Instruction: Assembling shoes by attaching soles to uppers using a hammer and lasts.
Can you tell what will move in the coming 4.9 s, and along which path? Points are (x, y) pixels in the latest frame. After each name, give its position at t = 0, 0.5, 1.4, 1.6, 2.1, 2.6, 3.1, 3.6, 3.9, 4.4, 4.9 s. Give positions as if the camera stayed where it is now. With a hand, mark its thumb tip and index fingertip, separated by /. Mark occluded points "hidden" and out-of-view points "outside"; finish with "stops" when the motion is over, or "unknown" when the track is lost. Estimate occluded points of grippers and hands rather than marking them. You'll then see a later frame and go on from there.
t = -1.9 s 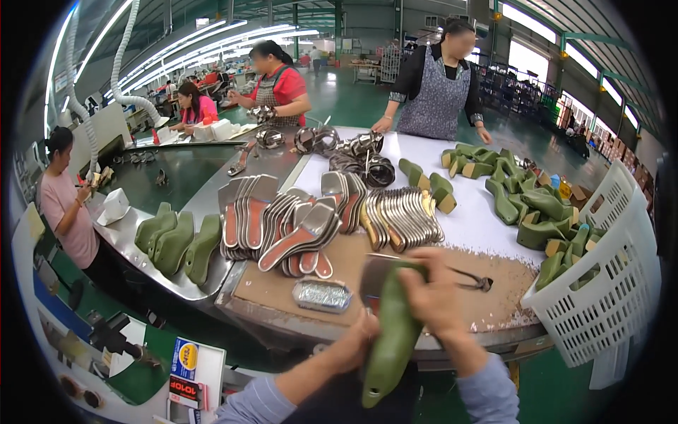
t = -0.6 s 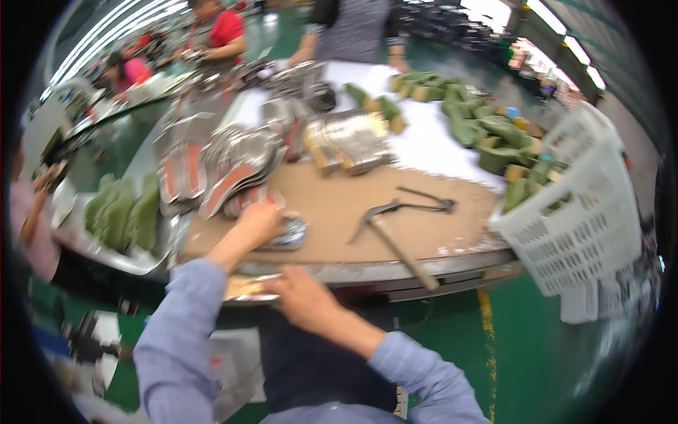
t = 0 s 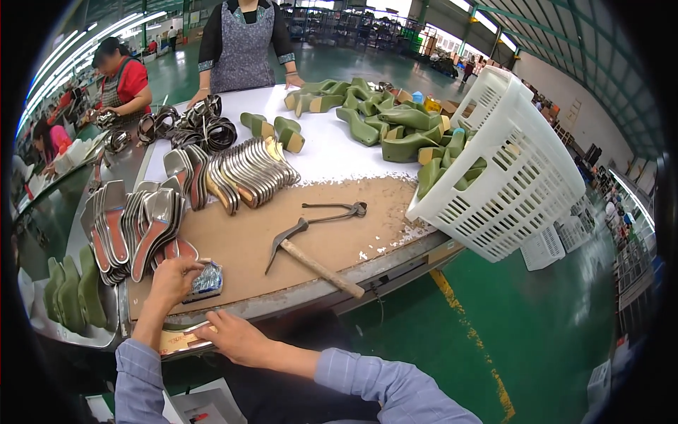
wooden-handled cobbler's hammer: (302, 257) (302, 257) (260, 279) (226, 304) (283, 296) (256, 306) (244, 309) (267, 289) (263, 286) (286, 250) (295, 253)
green shoe last: (189, 353) (210, 349) (210, 350) (209, 349) (209, 349) (213, 344) (210, 342) (207, 342) (203, 345) (194, 352) (200, 353)
silver-edged yellow and red insole: (185, 340) (199, 337) (197, 339) (196, 338) (200, 339) (205, 335) (202, 334) (200, 333) (197, 335) (191, 342) (187, 341)
left hand: (195, 275)/(198, 267) (202, 324)/(199, 317) (216, 327)/(212, 324) (219, 329)/(213, 325) (214, 352)/(201, 325) (218, 350)/(203, 327) (217, 350)/(201, 327) (215, 349)/(198, 326) (214, 351)/(196, 327) (210, 353)/(193, 325) (131, 308)/(119, 297)
right hand: (221, 343)/(198, 329) (243, 341)/(232, 310) (301, 325)/(287, 297) (284, 338)/(263, 315) (315, 338)/(308, 309) (305, 336)/(293, 310) (287, 340)/(275, 315) (294, 347)/(287, 315) (293, 341)/(287, 309) (319, 282)/(302, 267) (219, 350)/(195, 320)

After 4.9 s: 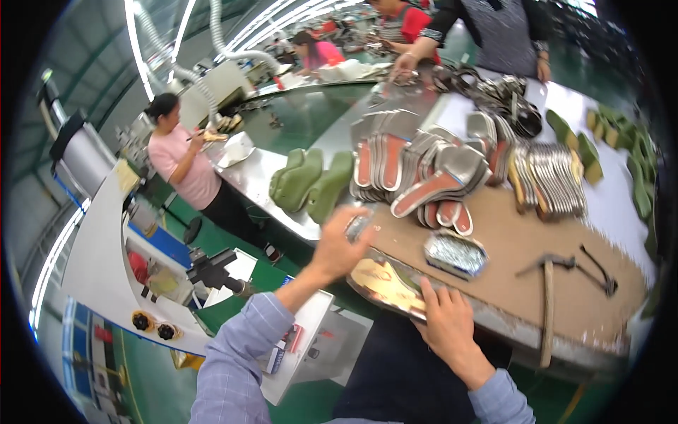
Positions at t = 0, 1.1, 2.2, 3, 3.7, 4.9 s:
wooden-handled cobbler's hammer: (549, 291) (549, 291) (549, 291) (543, 267) (548, 286) (548, 286)
green shoe last: (387, 299) (415, 317) (419, 259) (279, 185) stops
silver-edged yellow and red insole: (389, 285) (406, 310) (417, 206) (293, 194) stops
green shoe last: (589, 156) (589, 156) (589, 156) (589, 156) (589, 156) (415, 310)
silver-edged yellow and red insole: hidden (342, 148) (342, 148) (363, 139) (358, 144) (420, 244)
pair of green shoe lasts: (295, 179) (266, 157) (262, 161) stops
left hand: (367, 233)/(361, 215) (274, 160)/(256, 159) (340, 244)/(340, 199) (386, 166)/(377, 147) (355, 154)/(361, 153) (387, 291)/(430, 292)
right hand: (416, 319)/(423, 284) (431, 332)/(448, 306) (387, 291)/(411, 249) (537, 276)/(556, 254) (594, 180)/(604, 180) (449, 361)/(442, 325)

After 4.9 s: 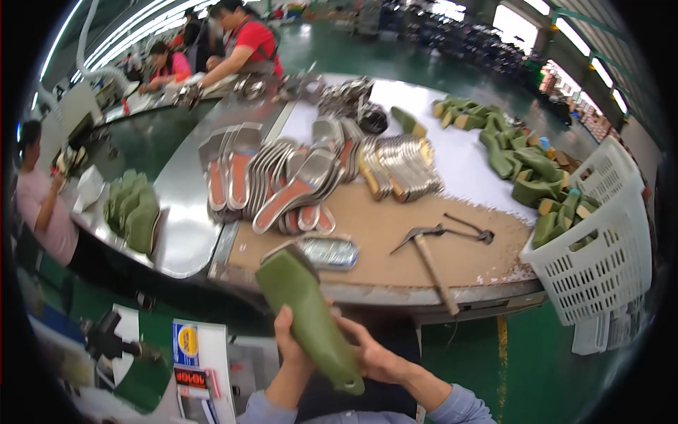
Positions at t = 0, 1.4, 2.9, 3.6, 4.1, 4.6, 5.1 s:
wooden-handled cobbler's hammer: (428, 258) (428, 258) (425, 249) (424, 272) (419, 284) (449, 276) (533, 251)
silver-edged yellow and red insole: (297, 254) (306, 297) (295, 299) (295, 300) (303, 301) (299, 302) (298, 304)
left hand: (282, 306)/(320, 295) (331, 249)/(330, 246) (336, 295)/(333, 291) (338, 300)/(335, 294) (322, 311)/(317, 282) (324, 317)/(314, 287) (329, 318)/(313, 287)
right hand: (370, 345)/(344, 319) (330, 324)/(332, 306) (441, 282)/(440, 263) (437, 331)/(446, 301) (428, 345)/(437, 312) (447, 338)/(466, 305) (498, 329)/(515, 291)

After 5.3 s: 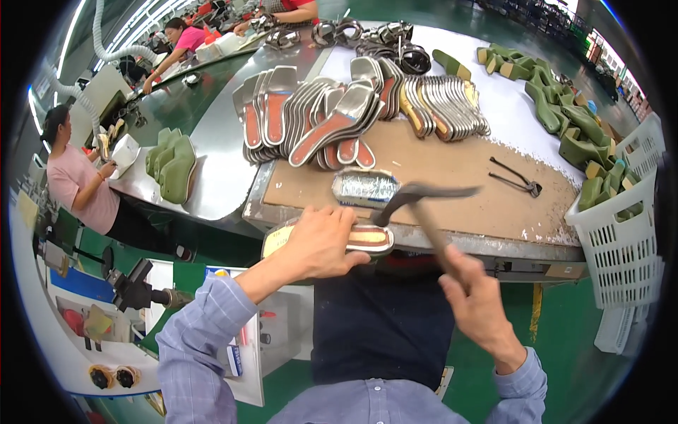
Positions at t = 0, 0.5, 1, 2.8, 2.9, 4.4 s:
wooden-handled cobbler's hammer: (426, 223) (467, 197) (495, 204) (503, 199) stops
green shoe last: (331, 254) (328, 256) (197, 177) (203, 161) stops
silver-edged yellow and red insole: (331, 240) (325, 239) (218, 181) (219, 170) stops
silver-edged yellow and red insole: hidden hidden hidden (435, 98) (459, 109) (345, 110)
left hand: (365, 257)/(348, 224) (366, 262)/(367, 223) (207, 193)/(185, 194) (440, 155)/(440, 155) (442, 175)/(440, 174) (361, 120)/(367, 133)
right hand: (444, 283)/(451, 247) (490, 239)/(484, 219) (500, 240)/(498, 226) (483, 145)/(467, 145) (492, 165)/(473, 161) (553, 143)/(560, 131)

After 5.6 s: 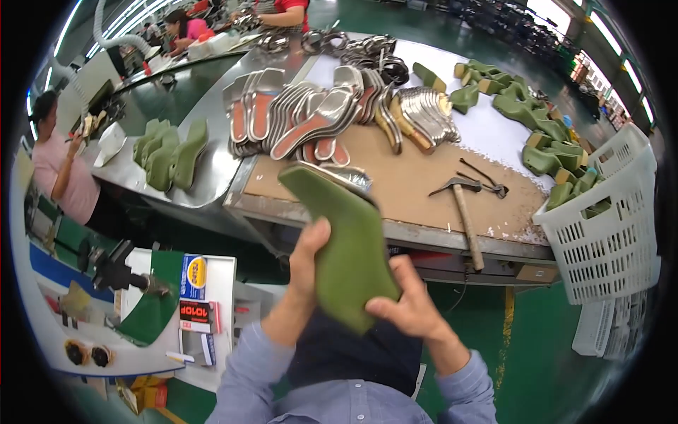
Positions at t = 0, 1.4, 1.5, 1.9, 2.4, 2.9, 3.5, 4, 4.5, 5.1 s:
wooden-handled cobbler's hammer: (464, 212) (464, 212) (464, 212) (464, 212) (460, 202) (432, 209) (433, 216) (422, 222) (497, 164) (382, 234)
green shoe last: (344, 246) (277, 239) (275, 238) (291, 246) (302, 245) stops
silver-edged yellow and red insole: (339, 178) (279, 221) (275, 220) (296, 230) (301, 228) stops
left hand: (308, 220)/(341, 199) (433, 229)/(436, 225) (429, 222)/(435, 218) (322, 219)/(319, 213) (342, 228)/(339, 224) (343, 234)/(340, 230) (328, 252)/(326, 220) (326, 253)/(325, 224) stops
right hand: (364, 302)/(373, 262) (320, 249)/(319, 233) (325, 247)/(321, 230) (330, 255)/(323, 228) (470, 232)/(469, 210) (442, 260)/(445, 230) (441, 270)/(445, 242) (432, 279)/(441, 248) (479, 257)/(490, 218) (414, 277)/(422, 248)

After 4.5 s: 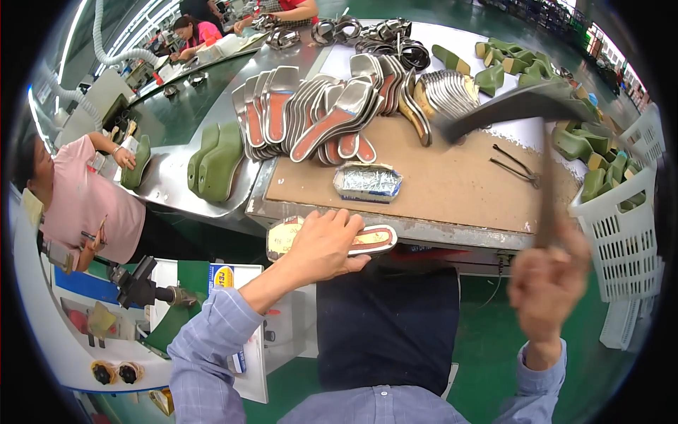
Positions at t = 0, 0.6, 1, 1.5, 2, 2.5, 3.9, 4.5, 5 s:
wooden-handled cobbler's hammer: (549, 164) (422, 241) (413, 244) (464, 190) (494, 186) (493, 186) (492, 196) stops
green shoe last: (334, 251) (339, 250) (337, 253) (332, 251) (185, 171) (216, 172) (210, 178) stops
silver-edged yellow and red insole: (333, 237) (338, 236) (336, 239) (331, 236) (136, 183) (235, 184) hidden (229, 175) (229, 175)
green shoe last: (572, 144) (572, 144) (572, 144) (572, 144) (572, 144) (572, 144) (571, 154) (463, 83) (234, 177)
silver-edged yellow and red insole: hidden hidden hidden hidden hidden hidden (317, 157) (247, 100) (209, 131)
left hand: (363, 259)/(355, 229) (366, 259)/(358, 229) (364, 259)/(355, 230) (358, 258)/(353, 226) (167, 175)/(171, 166) (219, 189)/(211, 191) (304, 152)/(296, 161) (239, 98)/(230, 97) (211, 164)/(233, 147)
right hand: (526, 270)/(540, 226) (455, 286)/(464, 256) (437, 286)/(443, 255) (479, 228)/(474, 206) (498, 218)/(497, 204) (498, 220)/(496, 205) (571, 137)/(581, 150) (459, 109)/(472, 59) (321, 146)/(314, 127)

